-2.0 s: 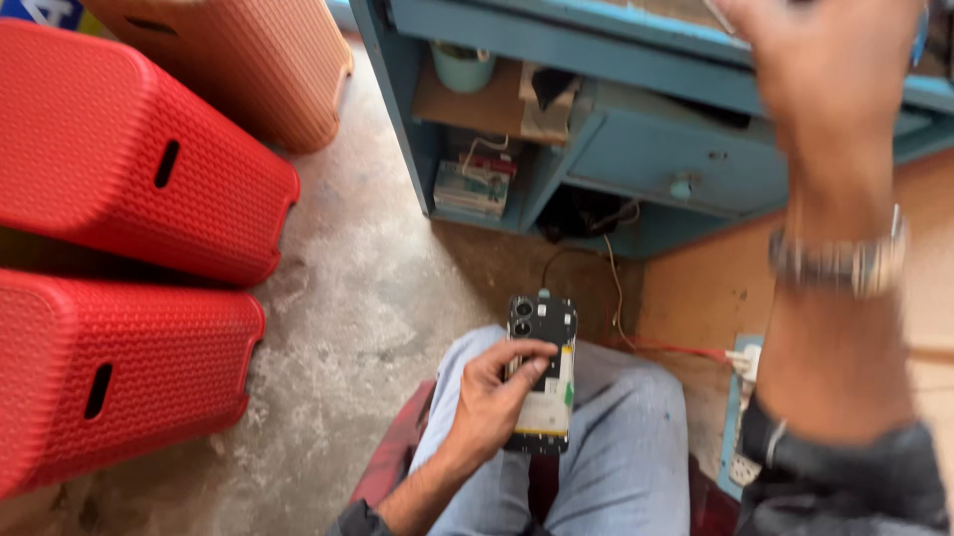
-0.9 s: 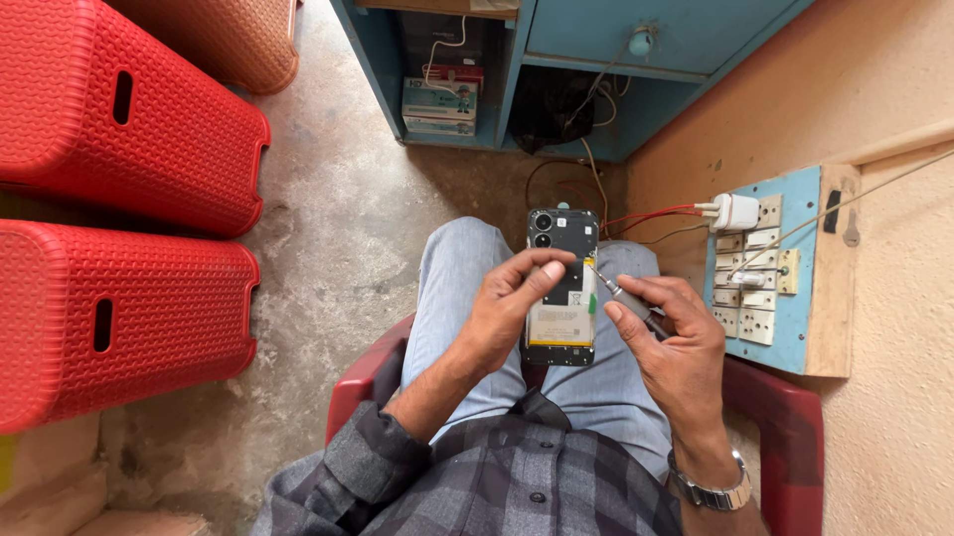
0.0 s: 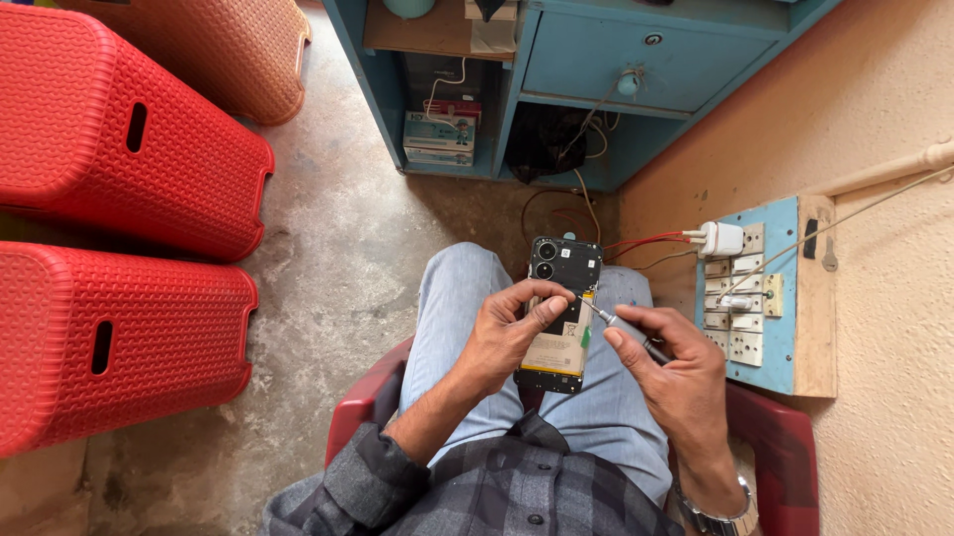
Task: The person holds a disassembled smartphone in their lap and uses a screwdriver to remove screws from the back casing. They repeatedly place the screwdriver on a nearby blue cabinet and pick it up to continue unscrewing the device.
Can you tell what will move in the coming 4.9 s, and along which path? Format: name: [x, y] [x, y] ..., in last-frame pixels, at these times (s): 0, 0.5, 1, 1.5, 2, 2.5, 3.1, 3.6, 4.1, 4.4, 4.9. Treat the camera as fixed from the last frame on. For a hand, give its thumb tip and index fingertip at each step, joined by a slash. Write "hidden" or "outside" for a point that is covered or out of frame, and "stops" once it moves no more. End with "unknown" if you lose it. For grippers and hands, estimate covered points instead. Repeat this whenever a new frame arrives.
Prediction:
small silver precision screwdriver: [625, 328] [624, 334] [642, 317] [635, 296] [626, 295] [621, 313] [610, 312] [606, 311] [609, 314] [606, 313] [593, 309]
left hand: [560, 303]/[570, 301] [564, 308]/[575, 304] [567, 319]/[577, 304] [569, 322]/[580, 315] [563, 321]/[571, 314] [562, 313]/[531, 313] [564, 316]/[539, 309] [562, 314]/[535, 305] [561, 315]/[540, 310] stops
right hand: [610, 337]/[619, 311] [610, 339]/[617, 316] [630, 319]/[642, 299] [621, 299]/[632, 279] [613, 300]/[624, 279] [610, 318]/[620, 292] [596, 322]/[605, 299] [592, 322]/[601, 299] [592, 316]/[602, 300] [591, 316]/[609, 302] [585, 312]/[598, 293]

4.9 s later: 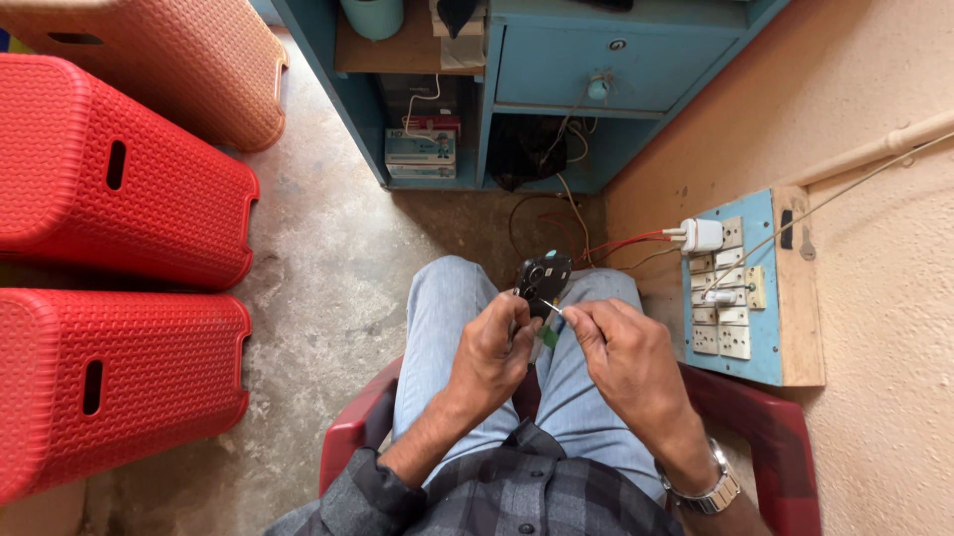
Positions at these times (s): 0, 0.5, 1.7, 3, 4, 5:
smartphone with back cover removed: [537, 308] [531, 304] [530, 305] [571, 351] [583, 360] [560, 343]
small silver precision screwdriver: [571, 317] [576, 322] [574, 320] [629, 298] [640, 306] [620, 304]
left hand: [535, 323]/[522, 318] [527, 324]/[520, 317] [527, 322]/[516, 316] [491, 366]/[433, 276] [506, 381]/[474, 305] [565, 329]/[568, 319]
right hand: [563, 320]/[575, 300] [560, 324]/[573, 293] [559, 313]/[570, 289] [601, 310]/[593, 307] [608, 316]/[594, 307] [588, 310]/[584, 301]

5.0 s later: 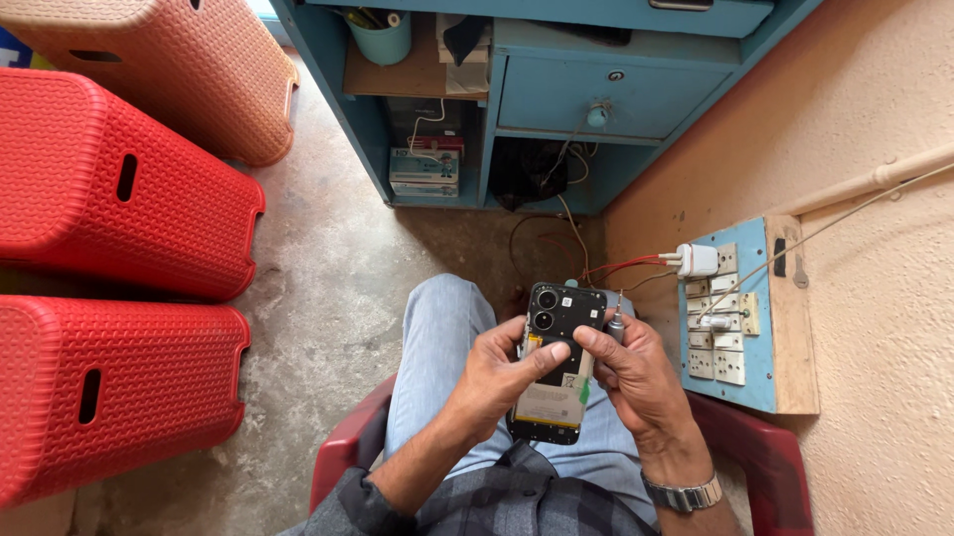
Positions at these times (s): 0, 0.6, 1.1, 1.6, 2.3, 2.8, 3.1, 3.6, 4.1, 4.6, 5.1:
smartphone with back cover removed: [555, 363] [524, 340] [503, 321] [498, 313] [496, 312] [524, 350] [538, 370] [530, 372] stops
small silver precision screwdriver: [616, 326] [644, 238] outside outside outside [601, 359] [602, 373] [595, 380] [596, 382] [605, 375] [587, 358]
left hand: [560, 349]/[563, 340] [526, 313]/[531, 311] [507, 303]/[509, 295] [500, 294]/[462, 246] [497, 303]/[503, 287] [530, 337]/[536, 320] [544, 351]/[553, 339] [535, 351]/[546, 345] [532, 356]/[544, 350] [533, 368]/[540, 354] [533, 374]/[540, 356]
right hand: [583, 331]/[580, 322] [633, 234]/[632, 197] outside outside outside [583, 370]/[592, 344] [583, 383]/[591, 356] [579, 392]/[583, 362] [579, 394]/[582, 362] [591, 380]/[596, 357] [578, 365]/[585, 340]

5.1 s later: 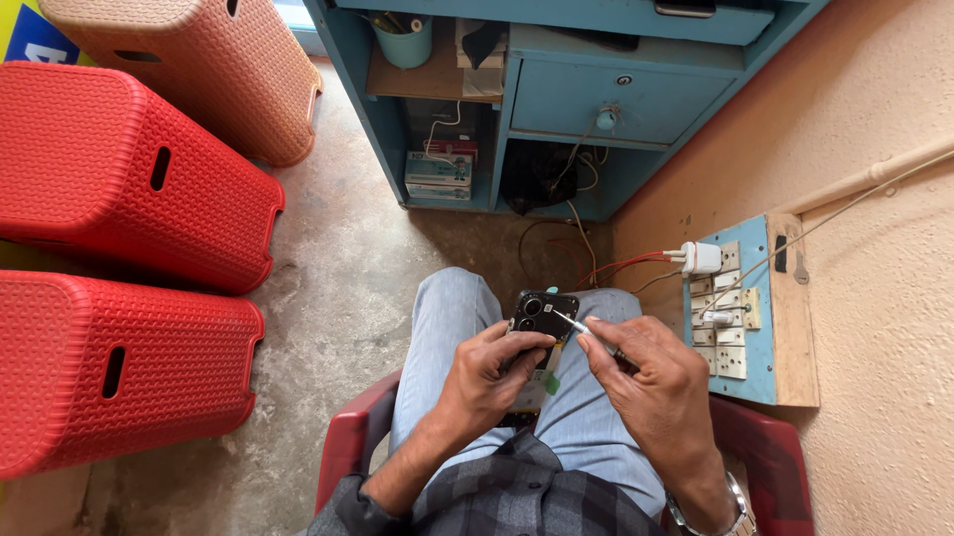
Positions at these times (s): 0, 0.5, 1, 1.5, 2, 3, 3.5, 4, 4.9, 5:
smartphone with back cover removed: [532, 354] [528, 346] [524, 339] [521, 329] [514, 323] [512, 312] [493, 334] [483, 329] [519, 348] [518, 350]
small silver precision screwdriver: [593, 337] [589, 336] [582, 332] [578, 330] [569, 321] [568, 313] outside outside [578, 350] [580, 351]
left hand: [540, 355]/[548, 338] [532, 352]/[547, 337] [525, 352]/[545, 338] [517, 351]/[538, 334] [512, 345]/[531, 327] [506, 330]/[522, 311] [498, 323]/[505, 312] [489, 314]/[496, 305] [524, 329]/[532, 323] [523, 332]/[532, 323]
right hand: [584, 344]/[592, 320] [574, 339]/[589, 316] [568, 334]/[581, 308] [563, 328]/[574, 298] [555, 319]/[565, 284] [550, 310]/[557, 291] outside outside [565, 356]/[568, 336] [568, 357]/[570, 335]

